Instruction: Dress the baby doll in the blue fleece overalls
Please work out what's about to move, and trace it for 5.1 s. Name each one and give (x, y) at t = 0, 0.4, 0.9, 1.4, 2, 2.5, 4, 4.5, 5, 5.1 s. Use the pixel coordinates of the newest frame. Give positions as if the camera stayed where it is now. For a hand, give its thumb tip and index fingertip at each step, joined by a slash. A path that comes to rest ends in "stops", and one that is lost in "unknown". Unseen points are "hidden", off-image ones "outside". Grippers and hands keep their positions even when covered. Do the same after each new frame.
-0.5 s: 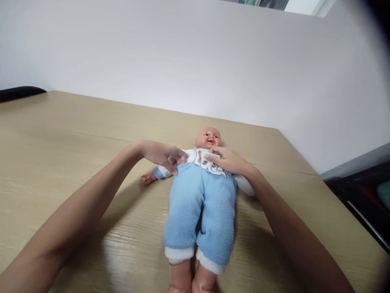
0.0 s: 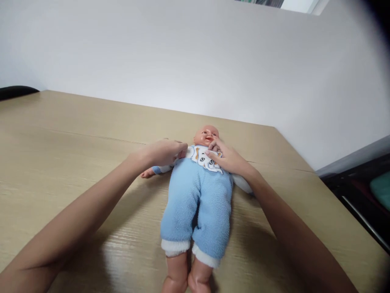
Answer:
left hand: (173, 158)/(182, 159) (225, 164)/(225, 159) (239, 167)/(240, 165) (233, 172)/(238, 169) (238, 168)/(235, 165) (239, 161)/(232, 163) (226, 152)/(224, 146) (222, 150)/(222, 145) (218, 154)/(221, 151) (219, 154)/(221, 151)
right hand: (206, 153)/(208, 151) (241, 185)/(245, 171) (251, 169)/(261, 158) (232, 176)/(233, 162) (233, 174)/(230, 165) (232, 171)/(229, 167) unknown

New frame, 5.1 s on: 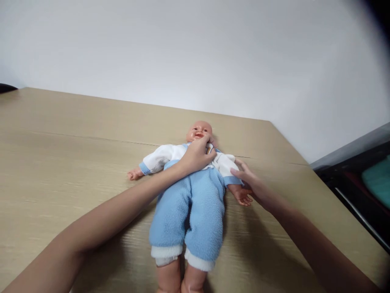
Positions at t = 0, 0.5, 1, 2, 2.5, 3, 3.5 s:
left hand: (213, 151)/(215, 148) (218, 150)/(216, 149) (213, 149)/(211, 146) (223, 168)/(225, 162) (230, 170)/(232, 159) (227, 168)/(232, 158) (218, 161)/(224, 143)
right hand: (231, 168)/(227, 159) (241, 181)/(241, 174) (245, 177)/(247, 165) (223, 177)/(224, 177) (244, 180)/(246, 168) (234, 183)/(247, 157) (224, 188)/(222, 180)

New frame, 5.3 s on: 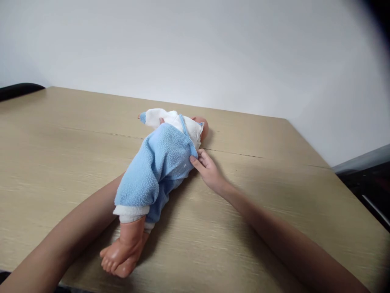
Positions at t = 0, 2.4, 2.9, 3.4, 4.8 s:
baby doll in white top: (171, 155) hidden hidden hidden (211, 176)
blue fleece overalls: (161, 166) hidden hidden hidden (211, 195)
right hand: (191, 157)/(191, 158) (220, 188)/(221, 191) (231, 194)/(231, 198) (231, 194)/(230, 195) (267, 176)/(254, 174)

